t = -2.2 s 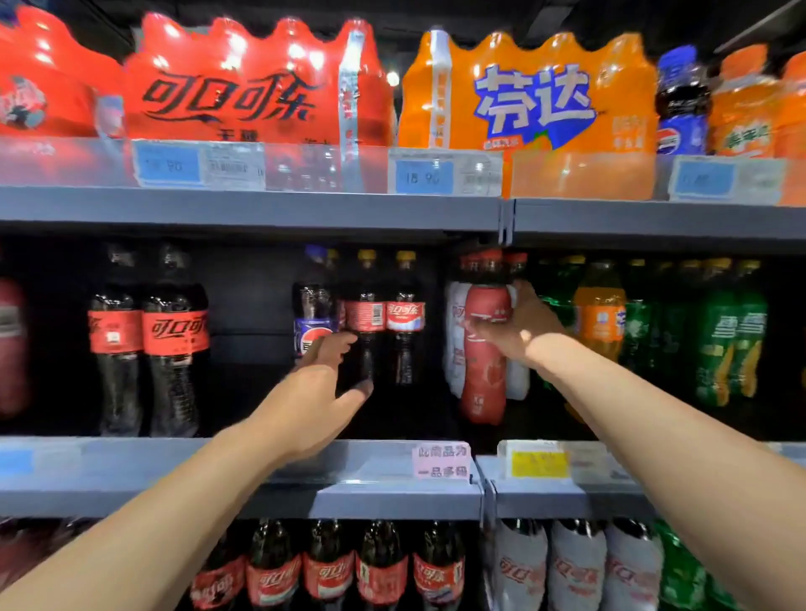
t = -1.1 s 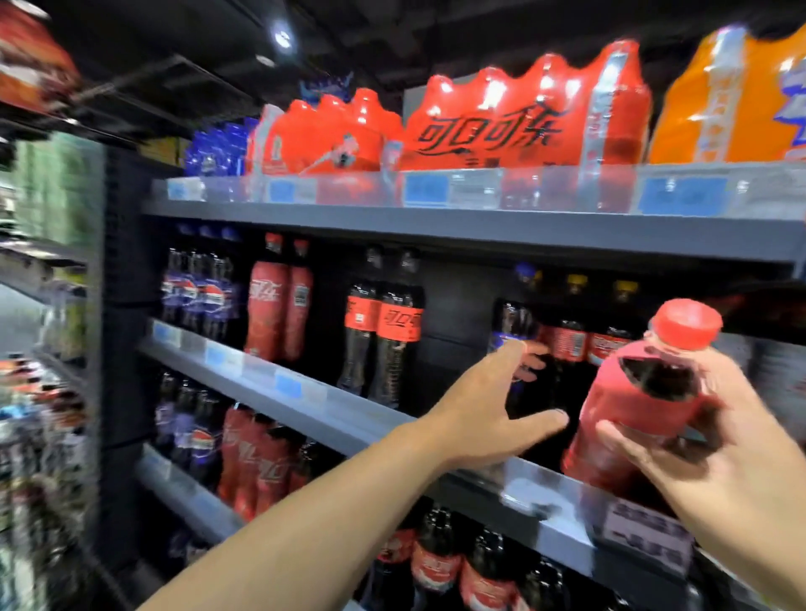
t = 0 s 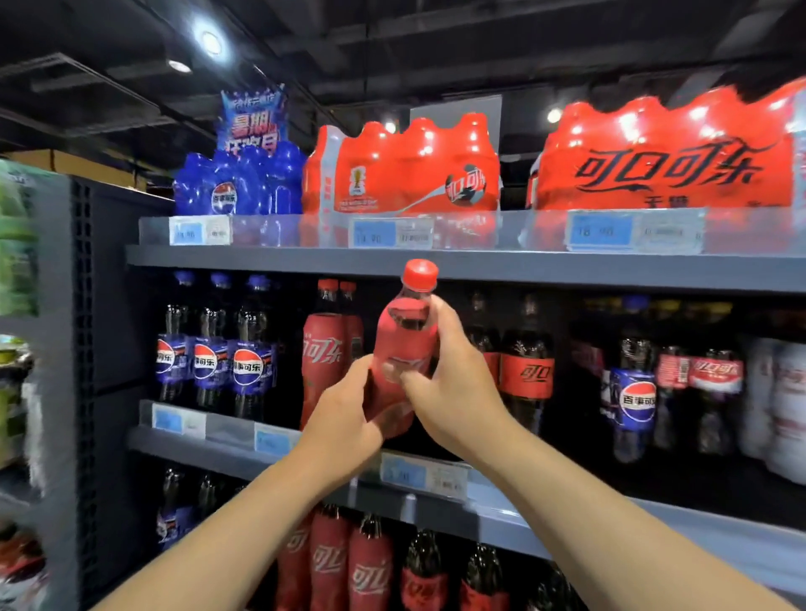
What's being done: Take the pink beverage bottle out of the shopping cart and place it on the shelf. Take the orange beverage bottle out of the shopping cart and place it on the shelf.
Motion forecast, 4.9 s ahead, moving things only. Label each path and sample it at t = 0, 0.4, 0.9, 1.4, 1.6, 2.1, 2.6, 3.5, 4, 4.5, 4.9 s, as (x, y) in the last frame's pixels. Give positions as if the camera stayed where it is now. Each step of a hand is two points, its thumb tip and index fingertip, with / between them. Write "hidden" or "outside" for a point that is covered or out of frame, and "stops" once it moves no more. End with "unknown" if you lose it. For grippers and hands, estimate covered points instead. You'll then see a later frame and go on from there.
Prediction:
pink Coca-Cola bottle: (403, 353) (386, 372) (381, 368) (370, 364) stops
left hand: (406, 409)/(401, 365) (350, 386)/(327, 350) (330, 387)/(310, 338) (325, 391)/(305, 319) (323, 393)/(304, 320) (437, 420)/(431, 353) outside outside outside outside outside
right hand: (390, 369)/(405, 305) (373, 356)/(402, 349) (364, 405)/(400, 337) (347, 402)/(386, 360) (349, 409)/(389, 386) (616, 460)/(619, 401) outside outside outside outside outside

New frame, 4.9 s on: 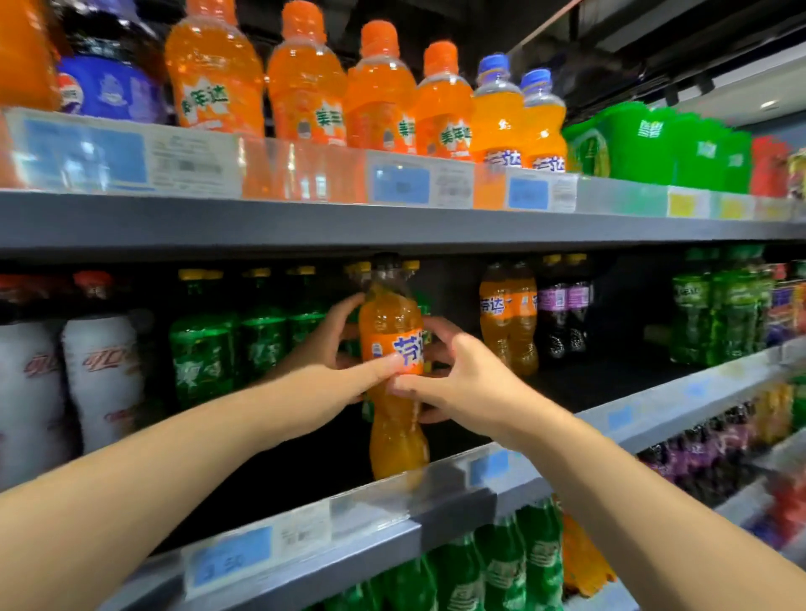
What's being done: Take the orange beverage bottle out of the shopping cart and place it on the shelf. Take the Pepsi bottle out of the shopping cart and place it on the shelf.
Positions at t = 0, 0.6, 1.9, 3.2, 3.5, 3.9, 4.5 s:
orange Fanta bottle: (393, 372) (528, 339) (520, 324) hidden hidden hidden hidden
left hand: (414, 367)/(380, 285) (503, 386)/(464, 366) (467, 394)/(470, 352) unknown
right hand: (394, 381)/(407, 327) (531, 342)/(538, 303) (527, 350)/(537, 316) outside unknown

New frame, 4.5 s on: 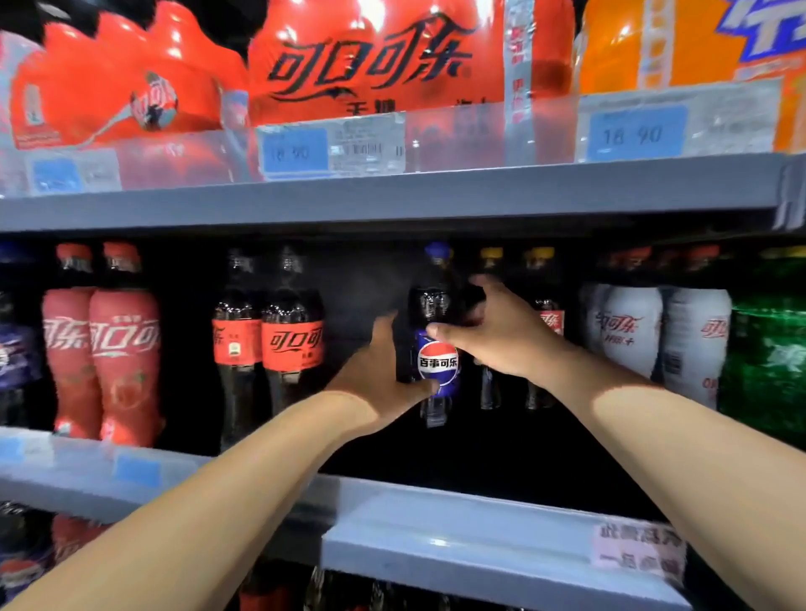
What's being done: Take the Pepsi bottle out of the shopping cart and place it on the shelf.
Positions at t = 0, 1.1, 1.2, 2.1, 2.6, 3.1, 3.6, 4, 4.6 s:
Pepsi bottle with blue cap: (436, 338) (403, 371) (350, 389) outside outside outside outside outside outside
Pepsi bottle with blue cap: outside outside outside outside outside (5, 333) (32, 332) (21, 330) hidden
left hand: (433, 384)/(397, 312) (379, 454)/(372, 330) (303, 467)/(299, 328) outside (1, 382)/outside (1, 380)/outside (5, 379)/(14, 366) outside/(7, 388) outside
right hand: (428, 328)/(456, 282) (338, 447)/(372, 326) (290, 462)/(343, 327) outside outside outside outside outside outside

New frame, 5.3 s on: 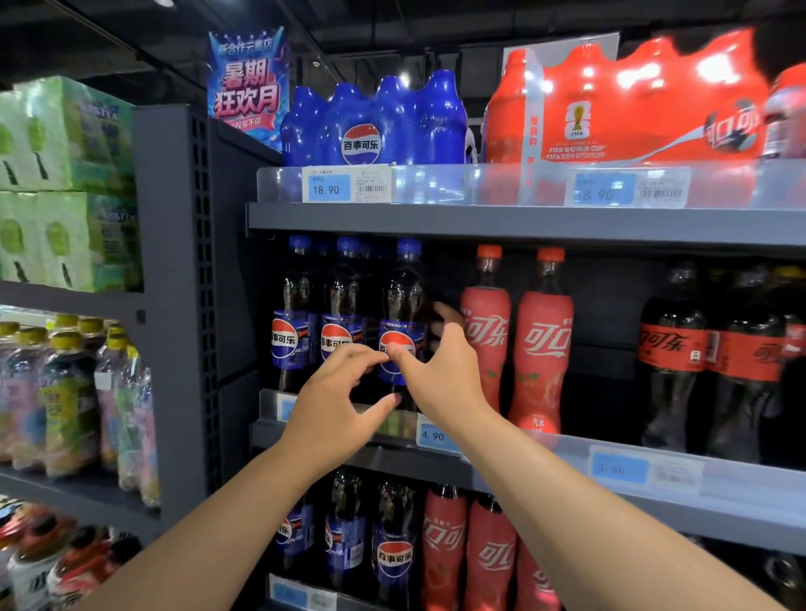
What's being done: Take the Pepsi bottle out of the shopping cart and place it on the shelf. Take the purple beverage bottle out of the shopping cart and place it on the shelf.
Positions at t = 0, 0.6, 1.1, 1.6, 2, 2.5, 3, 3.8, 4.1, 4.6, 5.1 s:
left hand: (393, 397)/(392, 358) (388, 393)/(389, 366) (391, 387)/(390, 366) (390, 413)/(387, 362) (507, 510)/(499, 422) outside/(774, 466) outside outside outside outside outside
right hand: (391, 343)/(424, 334) (392, 390)/(399, 355) (405, 390)/(405, 353) (450, 408)/(448, 356) (644, 554)/(639, 447) outside outside outside outside outside outside

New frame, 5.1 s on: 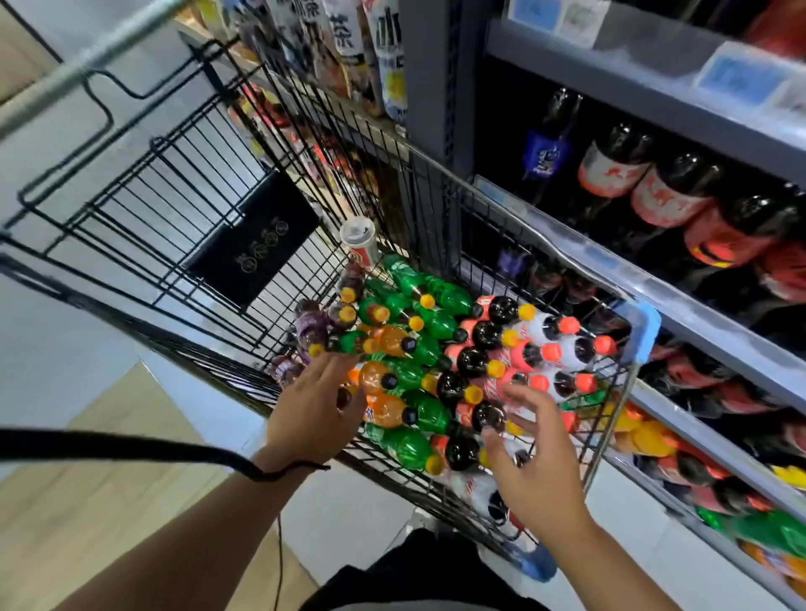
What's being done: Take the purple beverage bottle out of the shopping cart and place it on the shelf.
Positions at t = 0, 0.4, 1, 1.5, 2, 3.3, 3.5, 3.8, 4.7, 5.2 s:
purple Fanta bottle: hidden hidden hidden (288, 294) (370, 338) (446, 267) (602, 351) hidden hidden hidden
purple Fanta bottle: (351, 282) (351, 282) (351, 282) (351, 282) (348, 288) (379, 237) (463, 257) outside hidden hidden
left hand: (364, 387)/(359, 363) (352, 377)/(351, 365) (306, 347)/(331, 340) (292, 302)/(315, 285) (307, 280)/(342, 254) (308, 149)/(352, 121) (469, 115)/(522, 118) unknown
right hand: (480, 426)/(498, 388) (423, 386)/(437, 349) (316, 329)/(330, 303) (303, 331)/(328, 296) (336, 344)/(363, 325) (393, 285)/(475, 250) (560, 387)/(695, 305) unknown

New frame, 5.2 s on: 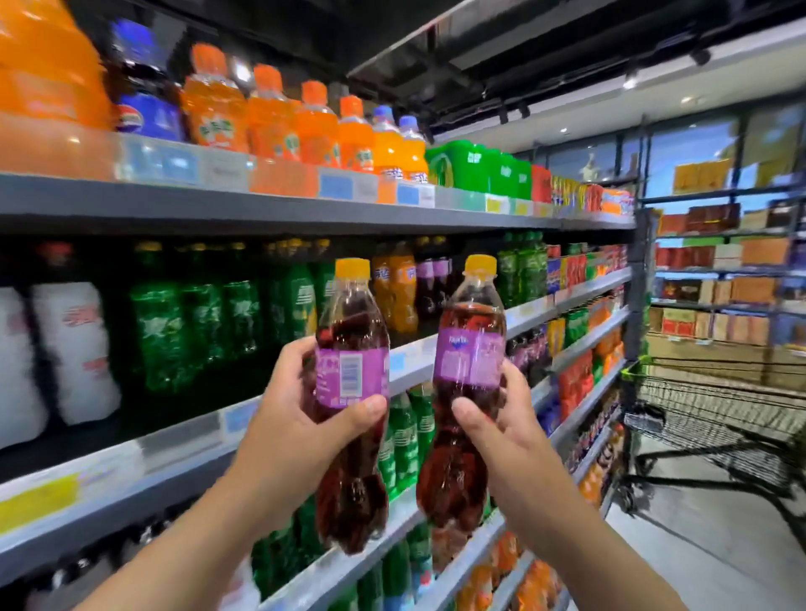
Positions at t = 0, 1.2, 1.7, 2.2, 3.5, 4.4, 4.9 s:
purple Fanta bottle: (465, 391) (524, 262) (501, 268) (471, 276) (461, 274) (448, 275) (449, 274)
purple Fanta bottle: (351, 401) (495, 264) (489, 272) (463, 276) (439, 277) (436, 277) (432, 276)
left hand: (383, 406)/(341, 340) (505, 283)/(495, 246) (498, 289)/(489, 256) (482, 280)/(452, 257) (455, 298)/(436, 280) (450, 299)/(442, 293) (446, 298)/(436, 291)
right hand: (454, 400)/(478, 344) (510, 280)/(524, 262) (494, 288)/(501, 271) (472, 288)/(467, 270) (461, 296)/(454, 281) (451, 304)/(452, 292) (452, 301)/(454, 288)

